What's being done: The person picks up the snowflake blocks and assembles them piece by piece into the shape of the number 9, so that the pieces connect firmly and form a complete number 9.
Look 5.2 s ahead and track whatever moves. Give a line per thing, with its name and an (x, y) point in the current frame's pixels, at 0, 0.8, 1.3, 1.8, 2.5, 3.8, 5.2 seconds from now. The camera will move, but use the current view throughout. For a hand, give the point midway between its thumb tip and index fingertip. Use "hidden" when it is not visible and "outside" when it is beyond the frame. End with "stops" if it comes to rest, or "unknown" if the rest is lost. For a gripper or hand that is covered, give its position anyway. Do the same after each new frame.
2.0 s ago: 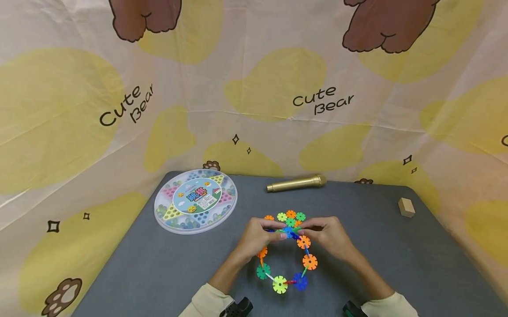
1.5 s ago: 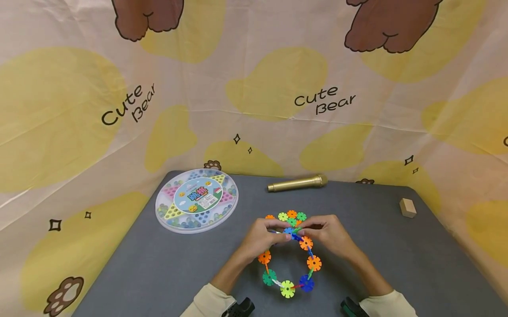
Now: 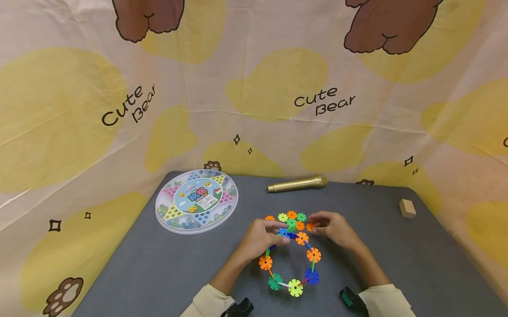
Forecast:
multicolored snowflake block assembly: (291, 260) (289, 260) (287, 261) (288, 262) (287, 263) (297, 267) (291, 273)
orange snowflake block: (310, 228) (311, 233) (309, 229) (303, 226) (302, 230) (302, 229) (292, 236)
right hand: (307, 226) (308, 234) (307, 227) (301, 225) (297, 229) (297, 226) (303, 216)

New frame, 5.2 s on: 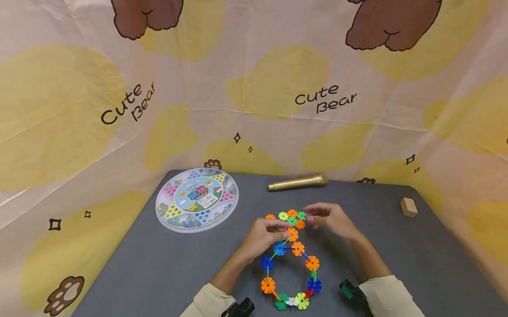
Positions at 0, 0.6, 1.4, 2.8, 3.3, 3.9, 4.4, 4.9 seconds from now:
green snowflake block: (302, 216) (302, 216) (305, 215) (301, 225) (302, 226) (303, 228) (303, 229) (301, 232)
right hand: (303, 215) (300, 212) (302, 215) (300, 227) (301, 226) (303, 226) (302, 227) (299, 231)

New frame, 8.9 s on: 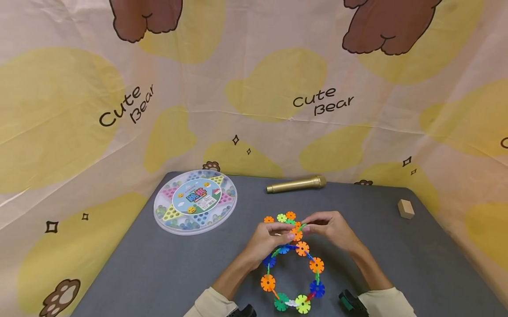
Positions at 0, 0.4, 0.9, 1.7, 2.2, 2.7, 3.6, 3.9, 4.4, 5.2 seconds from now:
orange snowflake block: (297, 235) (296, 234) (289, 242) stops
green snowflake block: (302, 227) (301, 226) (295, 231) (293, 230) (292, 231) (292, 231) (292, 230) (292, 230) (291, 231) (291, 234)

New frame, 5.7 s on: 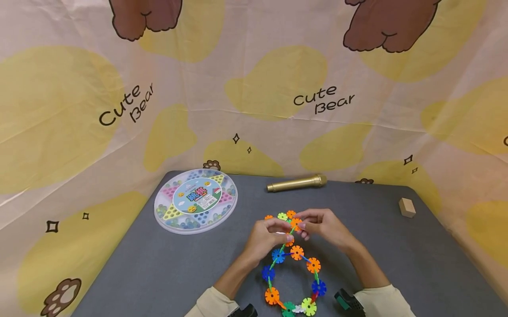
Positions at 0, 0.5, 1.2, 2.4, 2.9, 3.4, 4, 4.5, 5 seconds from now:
orange snowflake block: (288, 241) (281, 243) (279, 243) stops
orange snowflake block: (291, 214) (291, 214) (291, 214) (291, 214) (294, 214) (298, 219) (300, 225) stops
left hand: (290, 233) (285, 225) stops
right hand: (295, 222) (290, 226) (294, 218) (288, 213) (290, 214) (295, 219) (297, 228) stops

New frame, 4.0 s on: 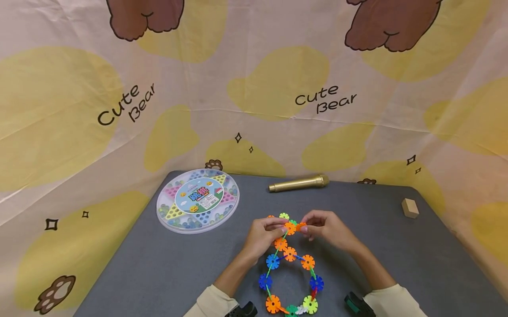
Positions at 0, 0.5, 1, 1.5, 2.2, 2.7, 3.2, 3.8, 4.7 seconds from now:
orange snowflake block: (301, 225) (299, 226) (297, 228) (295, 230) (291, 228) stops
right hand: (298, 229) (297, 228) (296, 230) (295, 230) (292, 229) (291, 219) (290, 216) (289, 221) (291, 224)

